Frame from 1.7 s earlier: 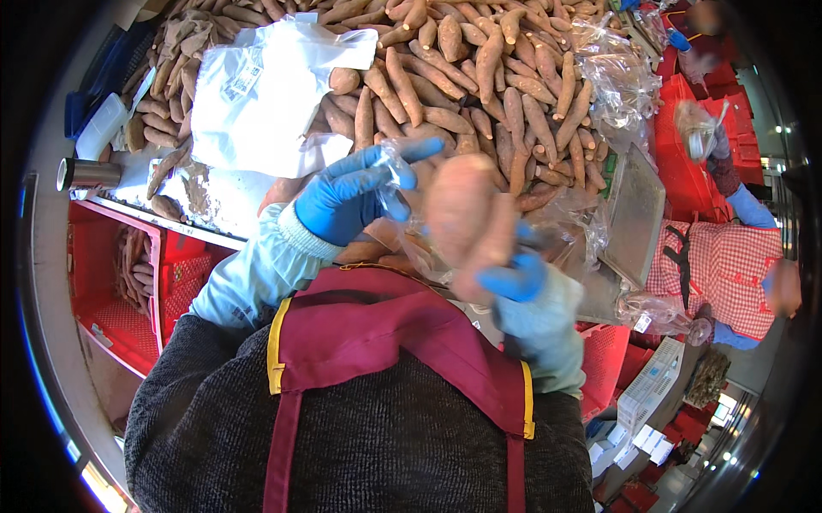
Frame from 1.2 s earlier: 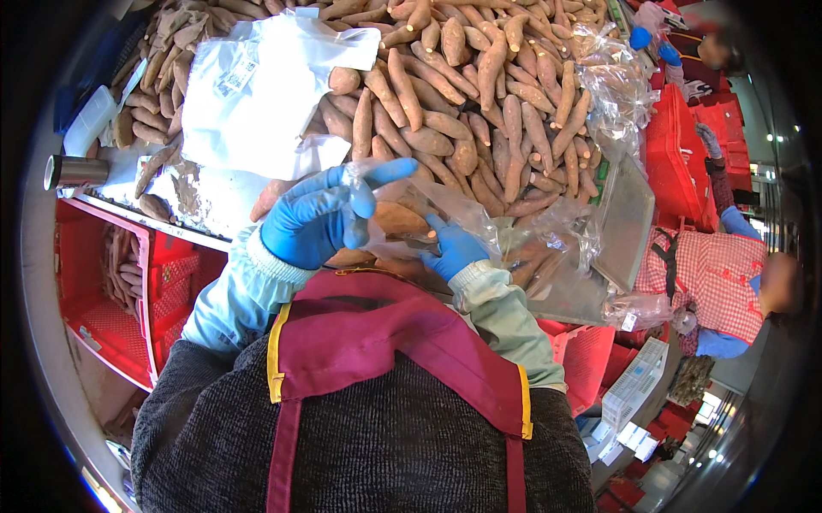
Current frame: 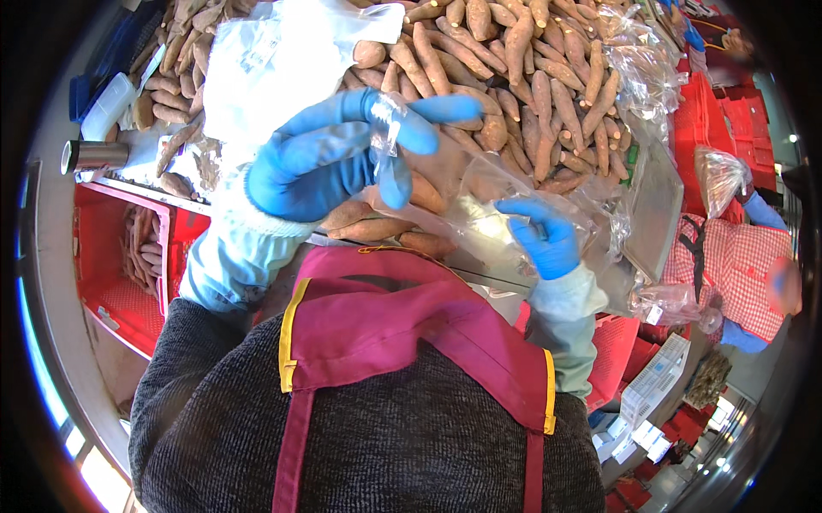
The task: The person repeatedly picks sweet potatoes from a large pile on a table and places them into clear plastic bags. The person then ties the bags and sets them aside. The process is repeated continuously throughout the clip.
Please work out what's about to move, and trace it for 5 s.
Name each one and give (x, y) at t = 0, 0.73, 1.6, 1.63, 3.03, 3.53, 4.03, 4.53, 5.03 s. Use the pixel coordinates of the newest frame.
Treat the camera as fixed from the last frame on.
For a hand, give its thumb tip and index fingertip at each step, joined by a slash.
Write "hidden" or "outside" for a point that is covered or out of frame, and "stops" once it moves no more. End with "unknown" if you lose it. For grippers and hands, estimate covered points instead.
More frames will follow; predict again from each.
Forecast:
clear plastic bag: (443, 192) (605, 266) (442, 177) (438, 184) (482, 213) (566, 194) (584, 215) (482, 201) (458, 191)
blue-handled knife: hidden hidden hidden hidden hidden (726, 249) (675, 237) (621, 214) (633, 263)
left hand: (348, 127)/(419, 133) (295, 93)/(586, 32) (326, 139)/(406, 82) (327, 145)/(403, 91) (421, 227)/(464, 161) (363, 171)/(394, 167) (383, 194)/(398, 188) (471, 229)/(489, 195) (339, 135)/(354, 119)
right hand: (510, 223)/(504, 204) (473, 106)/(479, 89) (466, 197)/(460, 170) (467, 200)/(463, 174) (519, 245)/(506, 221) (692, 218)/(670, 209) (655, 223)/(639, 214) (595, 197)/(549, 191) (621, 260)/(593, 229)

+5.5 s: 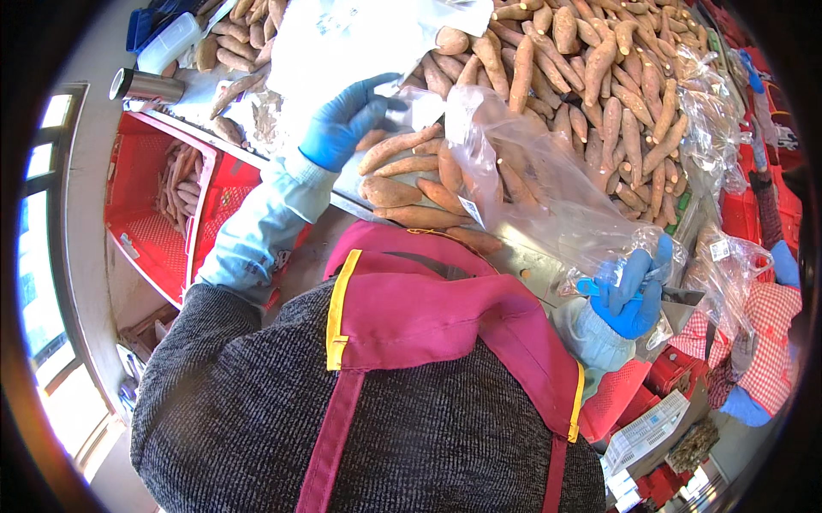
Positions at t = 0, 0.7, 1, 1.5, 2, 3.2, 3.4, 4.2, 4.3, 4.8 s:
clear plastic bag: (527, 180) (539, 172) (536, 174) (562, 249) (565, 235) (579, 224) (615, 255) (600, 244) (611, 248) (611, 248)
blue-handled knife: (655, 295) (656, 284) (642, 293) (644, 313) (645, 306) (684, 306) (722, 327) hidden hidden hidden
handful of long sweet potatoes: (421, 217) (432, 214) (395, 149) (536, 216) (539, 235) (575, 239) (622, 258) hidden hidden hidden
left hand: (381, 118)/(398, 96) (418, 214)/(428, 198) (415, 199)/(463, 164) (493, 211)/(534, 193) (526, 224)/(524, 223) (476, 208)/(481, 199) (501, 237)/(523, 226) (383, 76)/(368, 53) (382, 63)/(359, 38) (327, 53)/(338, 57)
right hand: (660, 287)/(660, 230) (655, 274)/(641, 220) (639, 286)/(620, 232) (636, 309)/(618, 260) (629, 297)/(611, 255) (678, 287)/(675, 278) (737, 315)/(739, 297) (660, 242)/(652, 224) (571, 214)/(560, 199) (507, 179)/(509, 167)

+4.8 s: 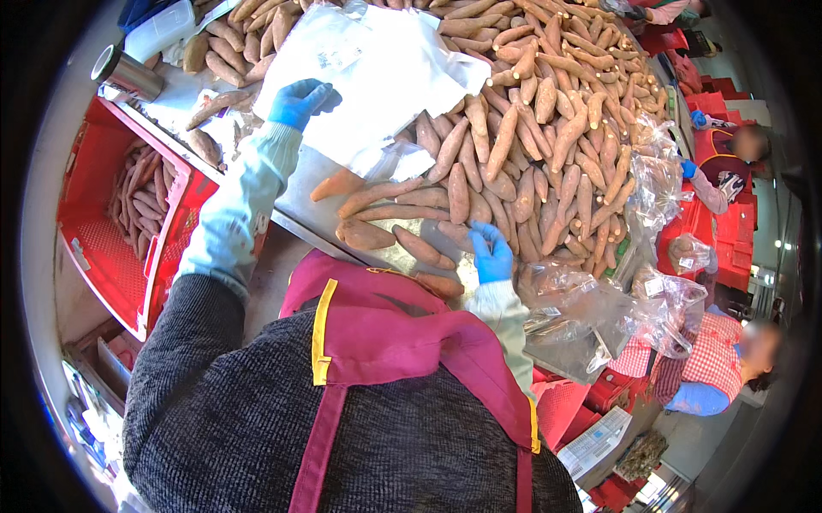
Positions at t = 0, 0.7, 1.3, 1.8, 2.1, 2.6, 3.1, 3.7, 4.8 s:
clear plastic bag: hidden hidden hidden hidden (365, 157) (406, 181) (470, 197) (487, 240) (406, 229)
cut-tipped sweet potato: (459, 192) (471, 211) (521, 181) stops
left hand: (328, 88)/(336, 93) (374, 101)/(366, 78) (359, 103)/(359, 101) (354, 107)/(359, 100) (351, 119)/(349, 118) (377, 159)/(380, 148) (420, 190)/(433, 156) (451, 229)/(457, 213) (349, 187)/(365, 185)
right hand: (476, 232)/(478, 221) (483, 226)/(465, 206) (513, 205)/(529, 185) (452, 214)/(446, 203) (452, 219)/(444, 209) (454, 185)/(455, 185) (512, 223)/(507, 224) (499, 244)/(502, 241) (485, 261)/(490, 262)

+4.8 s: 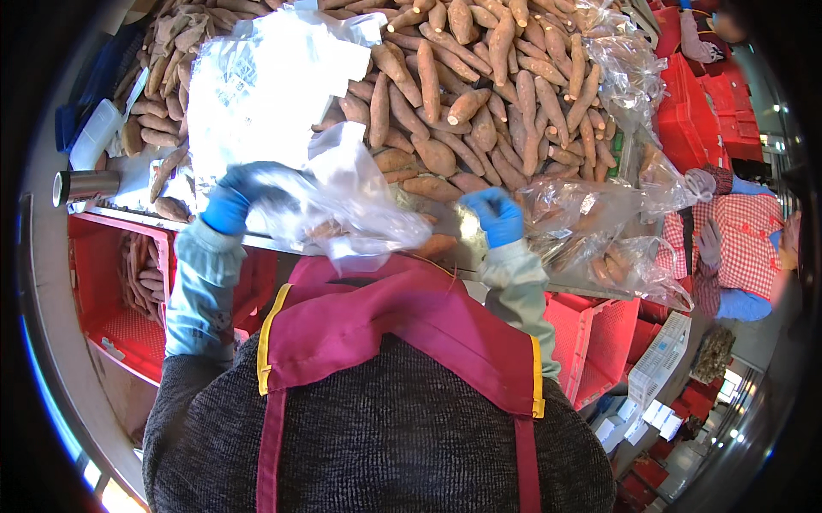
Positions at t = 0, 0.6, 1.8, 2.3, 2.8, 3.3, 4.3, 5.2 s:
clear plastic bag: (349, 205) (364, 159) (381, 162) (377, 157) (382, 160) (380, 165) (383, 162) (376, 168)
cut-tipped sweet potato: (467, 106) (467, 106) (465, 111) (372, 168) hidden hidden hidden hidden
reddish sweet potato: (470, 185) (518, 197) (393, 175) (386, 177) (384, 171) (387, 173) (378, 172) (370, 175)
left hand: (275, 189)/(294, 180) (302, 139)/(317, 132) (313, 146)/(336, 139) (307, 130)/(345, 129) (319, 139)/(347, 137) (300, 138)/(331, 134) (308, 132)/(341, 126) (283, 129)/(321, 122)
right hand: (462, 206)/(468, 204) (497, 215)/(497, 179) (469, 118)/(460, 93) (422, 143)/(418, 126) (518, 125)/(518, 119) (492, 126)/(501, 124) (490, 140)/(488, 122) (506, 234)/(507, 226)

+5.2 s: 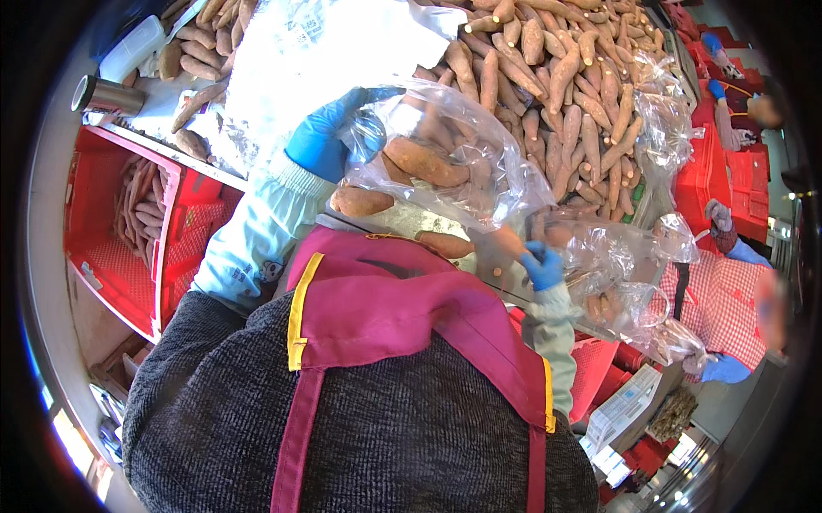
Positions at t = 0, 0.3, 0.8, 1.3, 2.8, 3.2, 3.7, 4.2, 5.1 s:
clear plastic bag: (443, 156) (446, 161) (436, 159) (485, 168) (620, 217) stops
clear plastic bag: hidden hidden hidden hidden (383, 164) (431, 142) (430, 168) (346, 157) (373, 146)
blue-handled knife: hidden (575, 238) (599, 233) (630, 226) hidden hidden hidden hidden hidden
reddish sweet potato: (424, 162) (432, 164) (426, 165) (447, 156) hidden hidden hidden hidden hidden
slender sweet potato: (510, 242) (516, 194) (423, 199) (484, 183) hidden hidden hidden hidden hidden
left hand: (355, 90)/(391, 96) (376, 96)/(406, 98) (361, 104)/(392, 107) (328, 92)/(352, 75) (366, 133)/(365, 127) (424, 192)/(426, 185) (333, 139)/(325, 122) (296, 70)/(307, 65) (294, 84)/(303, 78)
right hand: (520, 252)/(522, 245) (541, 235)/(550, 213) (520, 177)/(522, 174) (639, 203)/(636, 208) (414, 170)/(418, 161) (454, 175)/(456, 179) (539, 181)/(546, 196) (490, 220)/(491, 213) (475, 212)/(481, 199)

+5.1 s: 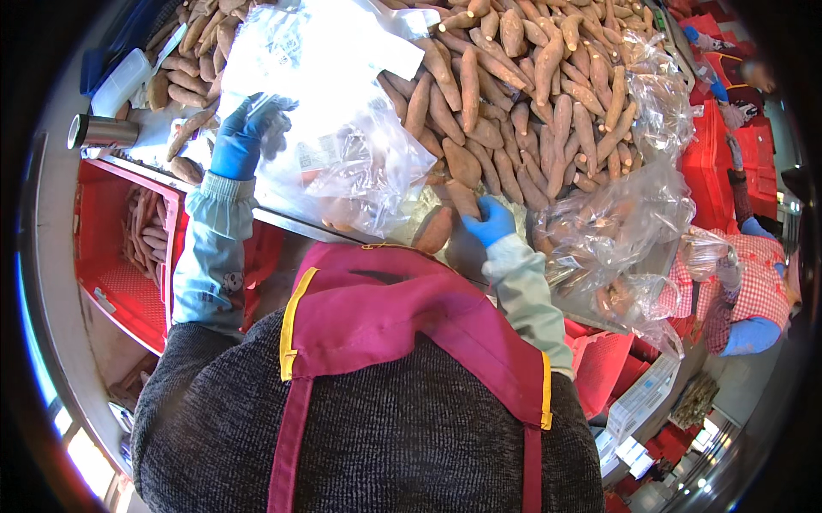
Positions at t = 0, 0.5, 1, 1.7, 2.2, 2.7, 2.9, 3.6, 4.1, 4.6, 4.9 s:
clear plastic bag: (353, 160) (442, 156) (424, 136) (424, 157) (434, 218) (454, 236) (436, 224) (413, 203) (436, 205) (431, 198) (428, 202)
blue-handled knife: hidden hidden hidden hidden (594, 274) (547, 185) hidden hidden hidden (575, 188) hidden
brown sweet potato: (462, 200) (432, 158) (416, 159) (412, 161) hidden hidden hidden hidden hidden hidden hidden
short sweet potato: (434, 230) (434, 230) (423, 232) (443, 159) (469, 226) hidden hidden hidden hidden hidden hidden
long orange sweet potato: hidden hidden hidden hidden hidden (566, 175) (565, 162) (492, 131) (436, 207) (431, 203) (424, 200)
pinkish sweet potato: hidden hidden hidden hidden hidden hidden hidden hidden (554, 159) (555, 163) (432, 219)
left hand: (268, 109)/(278, 100) (371, 121)/(396, 115) (339, 111)/(366, 104) (327, 126)/(348, 118) (391, 158)/(408, 176) (372, 177)/(399, 165) (343, 166)/(362, 149) (375, 129)/(413, 144) (360, 135)/(384, 154) (369, 137)/(399, 147) (365, 138)/(398, 141)
right hand: (470, 214)/(475, 200) (447, 182)/(456, 152) (446, 245)/(430, 218) (517, 192)/(521, 173) (568, 259)/(560, 252) (544, 182)/(555, 184) (550, 200)/(541, 195) (461, 233)/(451, 218) (544, 187)/(547, 177) (534, 187)/(539, 173) (519, 168)/(522, 166)

